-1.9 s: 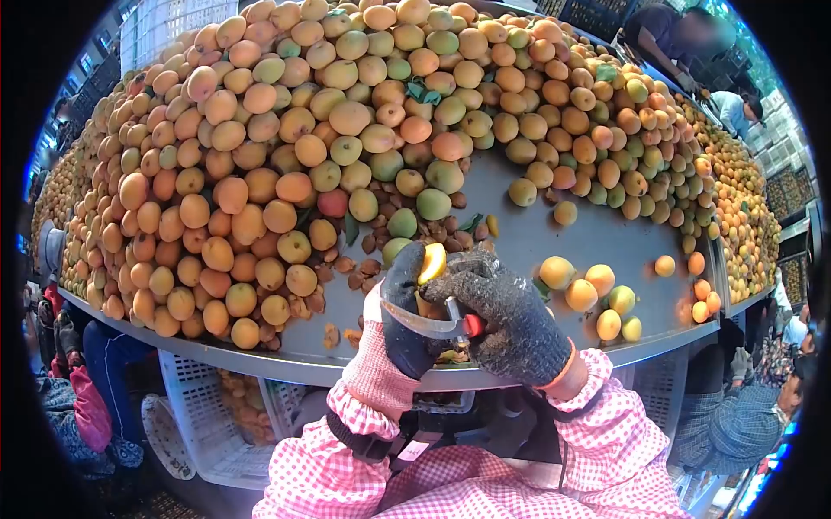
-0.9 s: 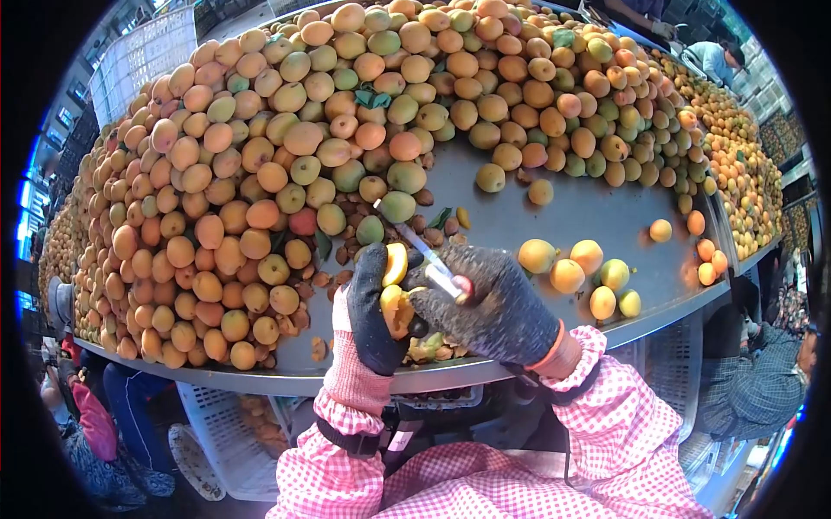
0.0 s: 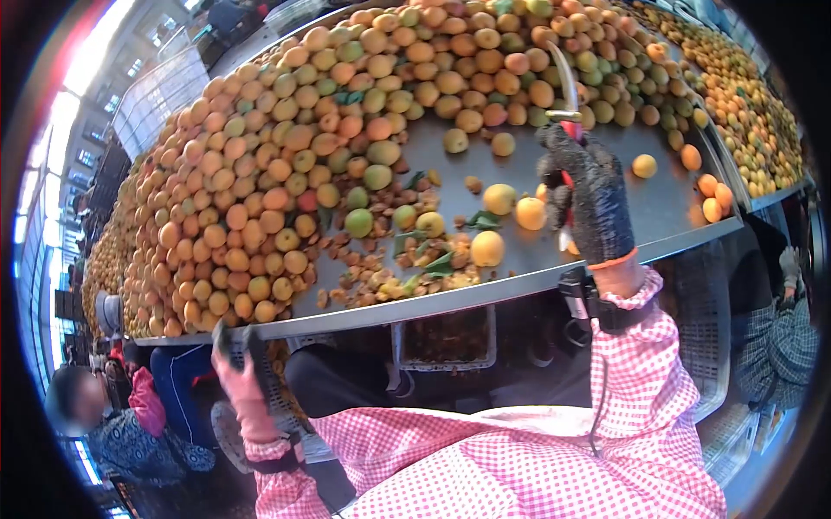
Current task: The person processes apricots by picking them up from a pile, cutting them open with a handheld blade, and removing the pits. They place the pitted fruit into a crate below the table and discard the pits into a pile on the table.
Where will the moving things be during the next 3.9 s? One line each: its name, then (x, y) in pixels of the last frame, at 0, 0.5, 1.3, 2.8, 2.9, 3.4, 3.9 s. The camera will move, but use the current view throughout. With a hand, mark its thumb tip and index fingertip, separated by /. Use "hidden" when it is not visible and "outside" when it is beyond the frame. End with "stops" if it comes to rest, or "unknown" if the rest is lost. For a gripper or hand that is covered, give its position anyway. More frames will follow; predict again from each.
red-handled curved knife: (570, 127) (586, 130) (429, 438) (453, 446) (450, 448) (445, 415) (396, 347)
orange apricot: (487, 248) (480, 223) (390, 423) (403, 452) (411, 457) (388, 427) (344, 328)
left hand: (259, 342)/(230, 329) (492, 253)/(475, 204) (394, 423)/(383, 371) (387, 459)/(329, 363) (395, 459)/(330, 365) (405, 443)/(346, 352) (369, 326)/(364, 288)
right hand: (561, 139)/(542, 144) (572, 149)/(579, 153) (421, 461)/(443, 445) (433, 478)/(464, 454) (430, 478)/(465, 454) (437, 451)/(461, 422) (410, 382)/(424, 349)

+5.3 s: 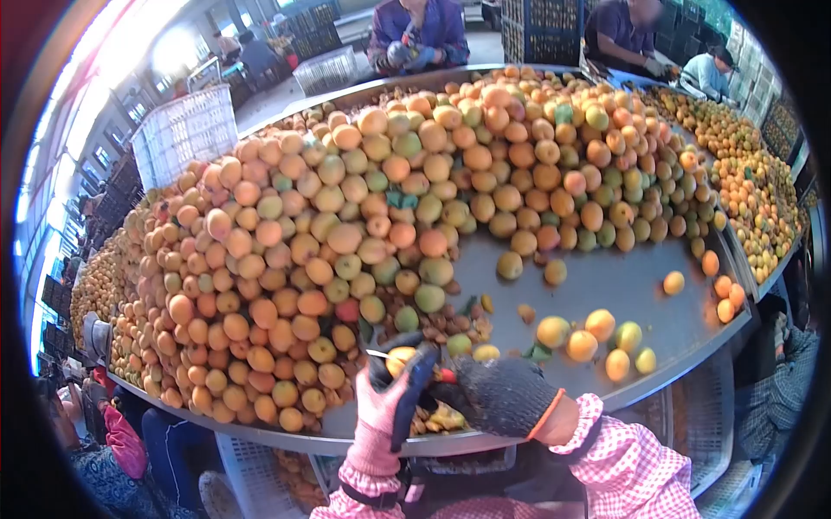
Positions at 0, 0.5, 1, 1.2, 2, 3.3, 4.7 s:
red-handled curved knife: (435, 372) (439, 362) (477, 328) (476, 312) (485, 342) (551, 394) (502, 379)
orange apricot: (401, 361) (408, 370) (446, 366) (449, 368) (410, 352) (434, 370) (399, 351)
left hand: (422, 357)/(415, 336) (399, 384)/(421, 352) (441, 383)/(442, 336) (458, 390)/(443, 326) (400, 344)/(399, 319) (408, 341)/(420, 323) (413, 347)/(394, 324)
right hand: (453, 397)/(464, 380) (447, 386)/(444, 372) (453, 374)/(466, 340) (460, 345)/(462, 341) (462, 373)/(474, 359) (502, 407)/(494, 371) (467, 382)/(449, 372)

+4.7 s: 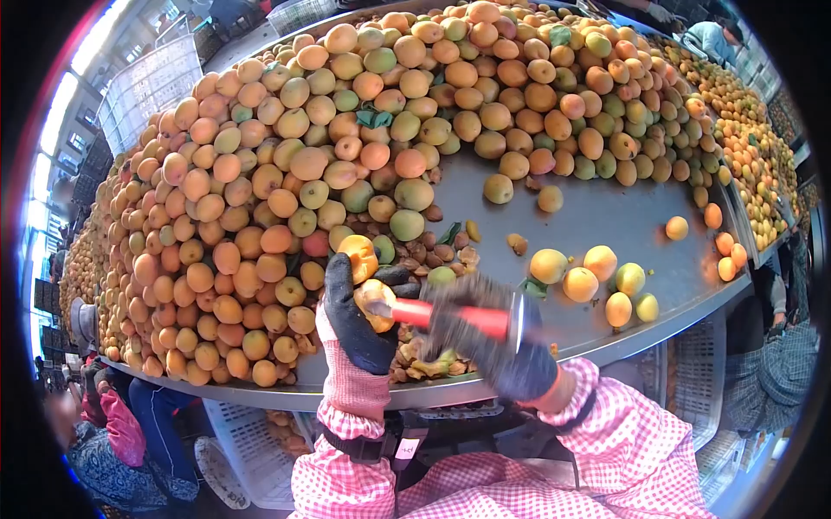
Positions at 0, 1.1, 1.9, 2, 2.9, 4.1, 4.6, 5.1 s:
red-handled curved knife: (493, 323) (651, 287) (726, 240) (726, 235) outside outside outside outside
orange apricot: (369, 288) (251, 434) hidden hidden hidden hidden hidden hidden
yellow apricot: (548, 266) (548, 266) (552, 256) (550, 264) outside outside outside outside
left hand: (385, 282)/(362, 256) (217, 413)/(246, 401) (544, 292)/(559, 236) (546, 295)/(558, 236) outside/(426, 504) outside outside outside
right hand: (450, 327)/(427, 313) (618, 285)/(607, 288) (725, 231)/(704, 241) (722, 232)/(708, 237) outside outside outside outside

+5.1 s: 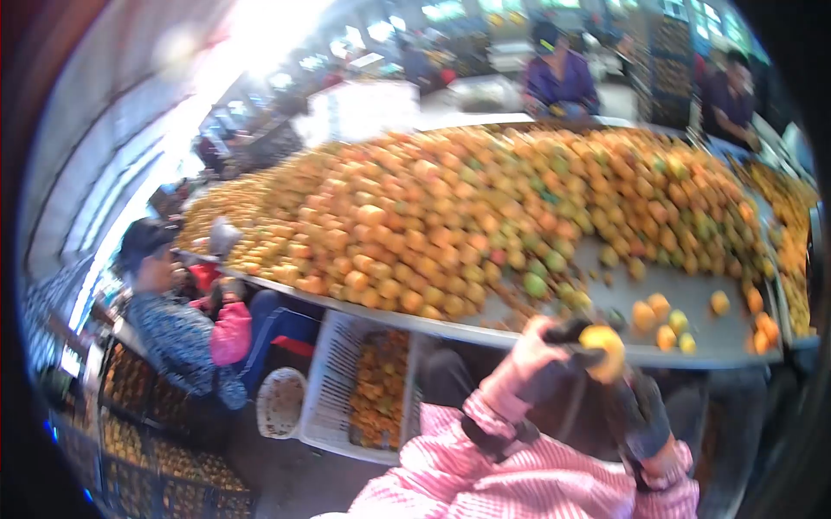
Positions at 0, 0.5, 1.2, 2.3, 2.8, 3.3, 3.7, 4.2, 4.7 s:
red-handled curved knife: (605, 370) (600, 371) (576, 286) (561, 292) (624, 248) (623, 286) (623, 282) (610, 292) (598, 301)
yellow apricot: (601, 353) (577, 351) (555, 275) (554, 286) (551, 269) (555, 280) (554, 283) (554, 278) (547, 277)
left hand: (583, 354)/(596, 330) (565, 347)/(579, 320) (561, 281)/(558, 263) (552, 296)/(558, 290) (550, 255)/(558, 259) (562, 291)/(568, 257) (569, 299)/(566, 257) (557, 256)/(565, 271) (550, 271)/(548, 250)
right hand: (604, 405)/(604, 392) (598, 396)/(590, 372) (573, 301)/(577, 298) (568, 299)/(567, 299) (608, 251)/(611, 249) (596, 295)/(596, 277) (597, 286)/(600, 275) (589, 295)/(585, 282) (578, 308)/(579, 280)

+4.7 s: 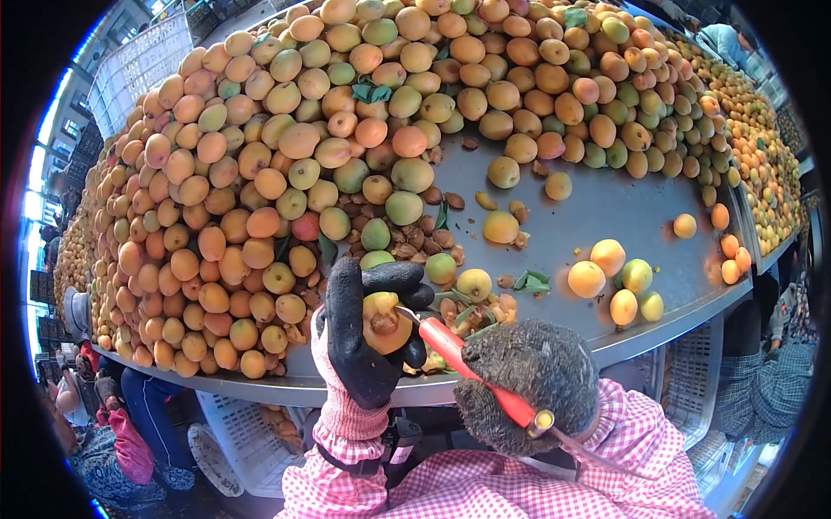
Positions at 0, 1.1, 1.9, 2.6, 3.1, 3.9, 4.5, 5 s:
red-handled curved knife: (517, 405) (527, 295) (427, 393) (428, 392) (453, 380) (528, 307) (436, 314) (439, 307)
yellow apricot: (384, 322) (392, 328) (389, 298) (400, 298) (408, 292) (425, 332) (420, 360) (421, 351)
left hand: (390, 299)/(371, 252) (414, 320)/(399, 255) (362, 257)/(395, 267) (382, 262)/(405, 274) (380, 255)/(407, 264) (451, 341)/(382, 239) (373, 290)/(421, 265) (395, 297)/(410, 261)
right hand: (472, 417)/(460, 354) (480, 297)/(473, 289) (404, 367)/(419, 348) (411, 374)/(406, 350) (420, 361)/(422, 332) (486, 320)/(483, 286) (418, 326)/(428, 305) (413, 324)/(430, 290)

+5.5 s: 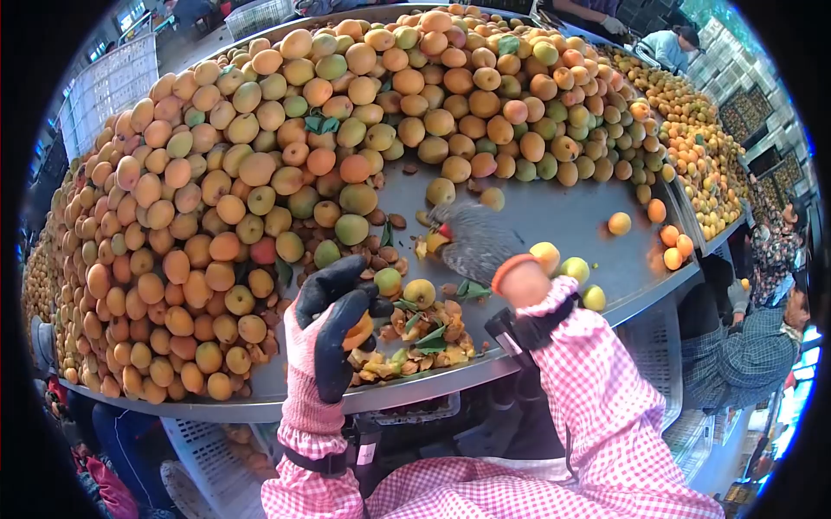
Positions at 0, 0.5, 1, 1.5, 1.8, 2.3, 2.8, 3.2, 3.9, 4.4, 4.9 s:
red-handled curved knife: (443, 231) (451, 237) (399, 241) (408, 230) (416, 222) (576, 311) (579, 385) (574, 456) outside outside outside
yellow apricot: (357, 331) (344, 342) (331, 354) (328, 376) (338, 373) (222, 432) hidden hidden hidden hidden hidden
orange apricot: hidden hidden hidden hidden hidden (534, 287) (516, 366) (494, 436) (424, 512) (392, 508) outside
left hand: (350, 295)/(358, 270) (364, 312)/(355, 279) (326, 300)/(325, 278) (315, 321)/(320, 309) (333, 319)/(340, 299) (205, 414)/(200, 374) unknown
right hand: (445, 249)/(443, 218) (441, 268)/(454, 244) (396, 259)/(403, 245) (419, 248)/(423, 232) (394, 266)/(415, 236) (547, 340)/(547, 319) unknown

